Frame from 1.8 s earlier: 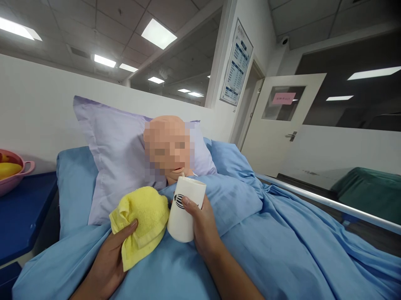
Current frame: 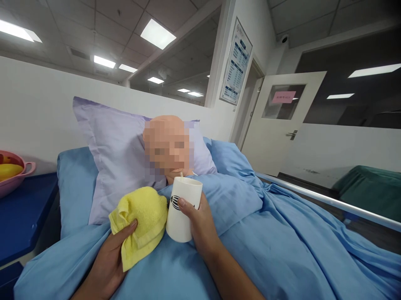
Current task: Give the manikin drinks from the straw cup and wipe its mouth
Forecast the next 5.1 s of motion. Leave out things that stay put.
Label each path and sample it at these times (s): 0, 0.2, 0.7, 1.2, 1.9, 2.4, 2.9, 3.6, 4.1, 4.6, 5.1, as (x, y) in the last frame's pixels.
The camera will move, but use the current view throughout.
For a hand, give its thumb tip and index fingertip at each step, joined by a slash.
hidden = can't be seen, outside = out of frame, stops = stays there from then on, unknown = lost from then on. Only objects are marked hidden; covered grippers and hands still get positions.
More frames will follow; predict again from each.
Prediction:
white cup with straw: (184, 209) (182, 211) (179, 215) (177, 216) (184, 212) (199, 207) (201, 205) (198, 207) stops
yellow cloth: (140, 223) (139, 224) (139, 224) (138, 225) (139, 222) (188, 167) (180, 176) (180, 171) (193, 166) (175, 179) (184, 161)
left hand: (142, 223)/(141, 211) (144, 227)/(141, 210) (145, 229)/(143, 210) (142, 226)/(143, 212) (141, 218)/(142, 208) (181, 185)/(192, 171) (176, 193)/(188, 183) (179, 188)/(193, 180) (186, 170)/(203, 160) (180, 193)/(189, 186) (192, 171)/(203, 166)
right hand: (178, 198)/(181, 187) (175, 202)/(178, 189) (168, 209)/(174, 192) (167, 211)/(172, 191) (178, 204)/(183, 190) (196, 193)/(203, 184) (200, 190)/(204, 182) (197, 192)/(201, 184) stops

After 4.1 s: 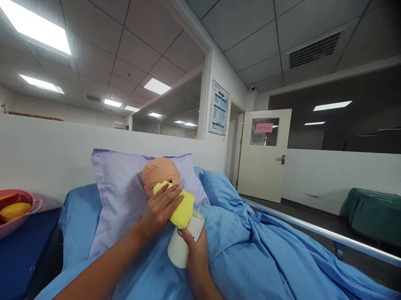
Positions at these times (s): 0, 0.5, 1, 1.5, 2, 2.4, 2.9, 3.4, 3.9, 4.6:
white cup with straw: (185, 239) (184, 239) (184, 242) (185, 239) (180, 243) (173, 249) (174, 248) (172, 247) stops
yellow cloth: (178, 203) (167, 214) (173, 198) (168, 210) (150, 223) (145, 231) (145, 236) stops
left hand: (174, 207)/(184, 199) (171, 227)/(178, 220) (179, 207)/(187, 203) (174, 224)/(179, 217) (148, 219)/(149, 213) (139, 224)/(147, 219) (138, 228)/(147, 222) (140, 229)/(149, 223) (143, 228)/(151, 222) (144, 232)/(148, 224)
right hand: (182, 227)/(188, 215) (182, 226)/(188, 217) (183, 227)/(189, 216) (184, 225)/(189, 217) (175, 233)/(182, 223) (168, 244)/(173, 229) (169, 239)/(174, 226) (167, 237)/(168, 225) (166, 233)/(167, 223) (168, 232)/(169, 221)

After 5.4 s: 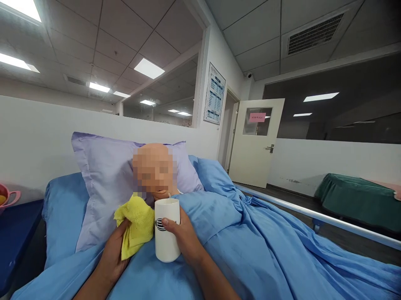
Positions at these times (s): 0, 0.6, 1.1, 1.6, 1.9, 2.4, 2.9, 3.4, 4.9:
white cup with straw: (167, 230) (167, 230) (167, 230) (167, 230) (166, 231) (173, 228) (179, 226) (177, 227) (175, 229)
yellow cloth: (136, 223) (135, 224) (136, 224) (135, 225) (135, 225) (121, 189) (166, 185) (157, 183) (160, 186)
left hand: (135, 219)/(136, 210) (133, 219)/(136, 211) (134, 218)/(137, 211) (134, 218)/(138, 211) (137, 217)/(139, 210) (118, 187)/(112, 179) (171, 203)/(176, 190) (150, 182)/(149, 171) (161, 204)/(170, 193)
right hand: (162, 219)/(163, 207) (162, 219)/(162, 207) (161, 218)/(163, 207) (161, 219)/(162, 207) (161, 220)/(162, 208) (169, 219)/(173, 204) (179, 215)/(181, 199) (178, 216)/(178, 204) (172, 219)/(173, 206)

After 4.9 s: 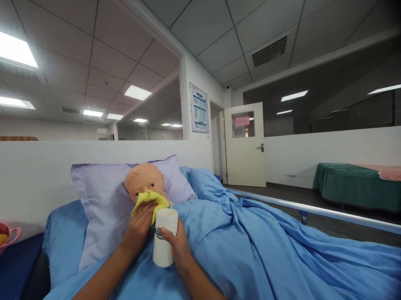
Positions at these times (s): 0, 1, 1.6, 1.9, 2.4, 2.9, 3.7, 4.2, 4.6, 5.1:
white cup with straw: (165, 238) (164, 238) (158, 244) (157, 245) (156, 243) (158, 235) (164, 235) (168, 232) (168, 235) (164, 234)
yellow cloth: (151, 202) (142, 215) (123, 234) (134, 239) stops
left hand: (153, 217)/(160, 207) (148, 228)/(155, 217) (118, 232)/(124, 226) (124, 231)/(135, 228) (127, 235)/(134, 229) (124, 235)/(132, 229) (122, 235)/(133, 231) (122, 236)/(133, 233) (125, 236)/(131, 233) (128, 237)/(131, 231)
right hand: (161, 228)/(163, 218) (159, 230)/(163, 217) (153, 238)/(157, 226) (152, 242)/(156, 230) (152, 239)/(155, 226) (158, 222)/(158, 218) (165, 220)/(162, 224) (167, 219)/(163, 227) (170, 217)/(163, 221) (168, 219)/(161, 219)

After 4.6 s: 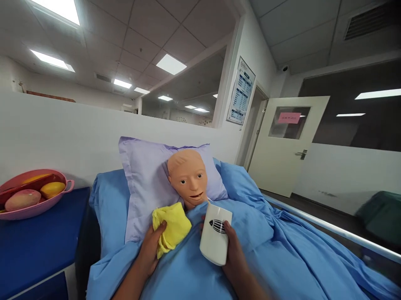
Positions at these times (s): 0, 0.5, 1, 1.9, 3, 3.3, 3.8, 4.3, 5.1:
white cup with straw: (216, 234) (214, 234) (213, 238) (208, 238) (208, 237) (207, 238) (207, 238) stops
right hand: (221, 218)/(207, 216) (221, 220)/(207, 215) (216, 225)/(205, 216) (208, 226)/(201, 215) (209, 226)/(203, 214) (207, 226)/(201, 214) (206, 226)/(201, 213) (203, 230)/(198, 216) (203, 232)/(198, 216)

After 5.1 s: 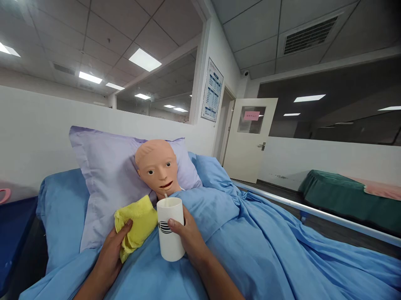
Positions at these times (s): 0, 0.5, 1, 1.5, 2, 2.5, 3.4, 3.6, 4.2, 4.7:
white cup with straw: (171, 229) (170, 228) (171, 229) (170, 230) (170, 230) (174, 226) (172, 228) (172, 229) (176, 226) (184, 221)
yellow cloth: (136, 224) (135, 226) (135, 225) (134, 226) (135, 225) (137, 226) (135, 225) (136, 225) (118, 208) (168, 177)
left hand: (134, 220)/(134, 213) (135, 221)/(134, 212) (135, 221)/(133, 213) (134, 221)/(134, 214) (134, 221)/(134, 213) (134, 223)/(135, 215) (133, 224)/(133, 215) (134, 222)/(135, 216) (113, 199)/(111, 194) (174, 192)/(182, 187)
right hand: (167, 220)/(166, 206) (167, 220)/(165, 206) (167, 219)/(165, 205) (166, 220)/(164, 207) (166, 219)/(165, 207) (172, 213)/(169, 205) (170, 215)/(168, 206) (169, 216)/(168, 205) (175, 216)/(178, 204) (189, 209)/(189, 200)

